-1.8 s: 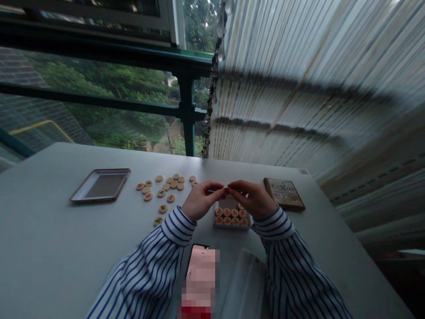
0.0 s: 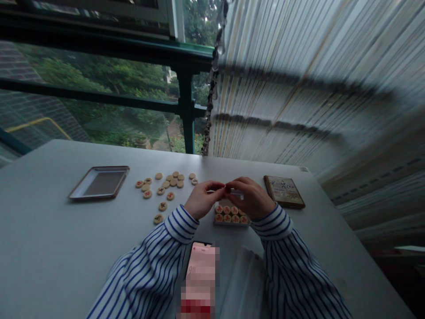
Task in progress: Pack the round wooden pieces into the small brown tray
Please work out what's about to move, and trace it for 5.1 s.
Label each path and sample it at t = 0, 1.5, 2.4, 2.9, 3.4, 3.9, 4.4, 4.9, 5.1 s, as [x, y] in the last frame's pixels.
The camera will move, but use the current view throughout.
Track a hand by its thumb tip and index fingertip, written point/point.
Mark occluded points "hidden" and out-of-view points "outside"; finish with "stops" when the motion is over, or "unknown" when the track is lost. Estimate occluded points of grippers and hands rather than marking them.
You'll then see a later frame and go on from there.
round wooden piece with red character: [228, 189] hidden hidden hidden hidden hidden [234, 203] stops
left hand: [228, 190]/[226, 188] [216, 203]/[219, 191] [215, 205]/[219, 192] [217, 204]/[220, 192] [217, 205]/[219, 191] [217, 205]/[219, 192] [216, 204]/[219, 191] [215, 202]/[218, 189] [213, 201]/[217, 188]
right hand: [228, 195]/[225, 189] [234, 202]/[234, 201] [236, 202]/[234, 203] [237, 203]/[234, 204] [237, 203]/[234, 204] [237, 204]/[234, 204] [238, 200]/[236, 197] [245, 193]/[240, 191] [245, 191]/[239, 189]

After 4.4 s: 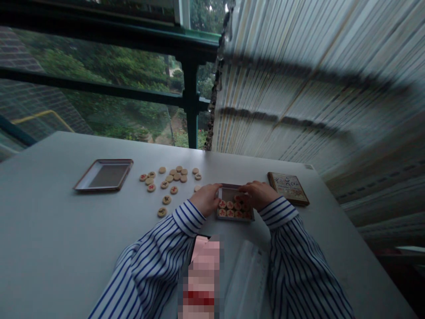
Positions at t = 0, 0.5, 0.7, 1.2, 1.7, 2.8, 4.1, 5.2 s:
left hand: [219, 199]/[223, 186] [218, 197]/[221, 184] [217, 196]/[221, 183] [216, 193]/[217, 188] [193, 189]/[195, 188] [139, 188]/[141, 177] [144, 178]/[147, 170] [144, 178]/[143, 169]
right hand: [242, 196]/[239, 193] [249, 188]/[244, 187] [249, 187]/[243, 185] [243, 186]/[237, 182] [230, 191]/[222, 187] [178, 188]/[172, 184] [167, 189]/[160, 184] [171, 188]/[165, 182]

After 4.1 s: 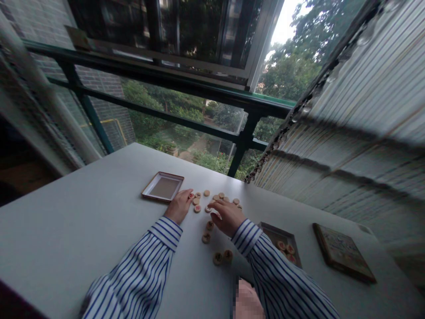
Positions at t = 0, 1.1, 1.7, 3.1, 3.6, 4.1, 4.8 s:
round wooden piece with red character: [191, 195] [193, 193] [206, 198] [247, 213] [257, 218] [271, 219] [275, 225]
left hand: [192, 197]/[195, 191] [194, 198]/[194, 190] [207, 202]/[207, 193] [248, 219]/[248, 207] [259, 223]/[258, 209] [271, 224]/[271, 209] [276, 230]/[278, 216]
right hand: [214, 215]/[208, 208] [220, 216]/[215, 208] [231, 221]/[224, 211] [263, 237]/[255, 226] [275, 238]/[267, 228] [287, 235]/[279, 226] [289, 229]/[282, 223]

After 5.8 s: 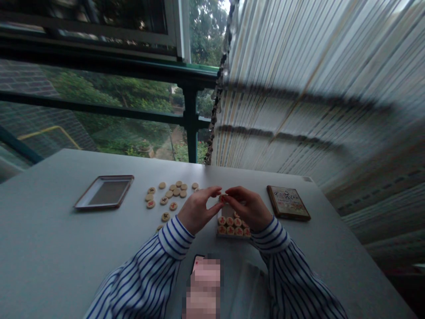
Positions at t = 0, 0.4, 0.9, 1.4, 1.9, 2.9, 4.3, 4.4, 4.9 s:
round wooden piece with red character: [222, 198] [222, 194] [224, 198] [225, 199] [227, 200] [224, 200] [230, 210] stops
left hand: [222, 204]/[222, 189] [223, 199]/[223, 192] [223, 200]/[226, 196] [223, 199]/[226, 197] [224, 200]/[227, 198] [224, 200]/[225, 198] [217, 213]/[221, 204] stops
right hand: [226, 198]/[224, 195] [226, 198]/[225, 193] [226, 199]/[225, 197] [227, 199]/[224, 199] [228, 199]/[225, 200] [225, 207]/[225, 200] [229, 209]/[232, 209] stops

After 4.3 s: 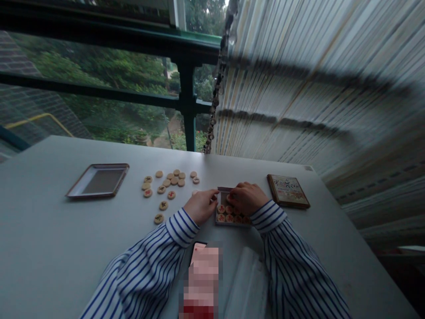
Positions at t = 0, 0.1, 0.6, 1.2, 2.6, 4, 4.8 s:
right hand: [229, 198]/[231, 197] [228, 199]/[232, 198] [228, 200]/[230, 199] [229, 200]/[230, 199] [230, 201]/[230, 200] [231, 202]/[230, 201] [245, 192]/[243, 193]

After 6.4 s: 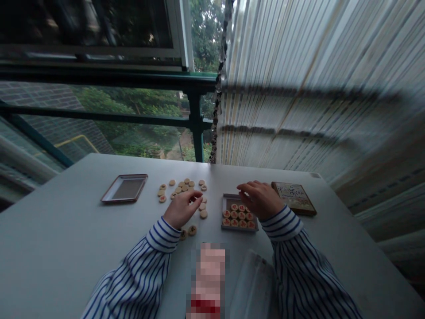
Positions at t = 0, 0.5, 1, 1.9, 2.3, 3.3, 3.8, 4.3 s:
round wooden piece with red character: [162, 198] [162, 198] [162, 198] [163, 199] [163, 199] [167, 197] [170, 198] [179, 200]
left hand: [202, 198]/[204, 196] [174, 197]/[175, 193] [163, 199]/[163, 194] [164, 201]/[163, 196] [164, 200]/[163, 196] [165, 198]/[163, 191] [170, 201]/[167, 193] [179, 204]/[175, 195]
right hand: [241, 193]/[237, 190] [231, 193]/[227, 189] [203, 194]/[199, 190] [179, 208]/[175, 203] [180, 209]/[176, 204] [183, 207]/[179, 202] [183, 202]/[180, 198] [198, 200]/[194, 196]

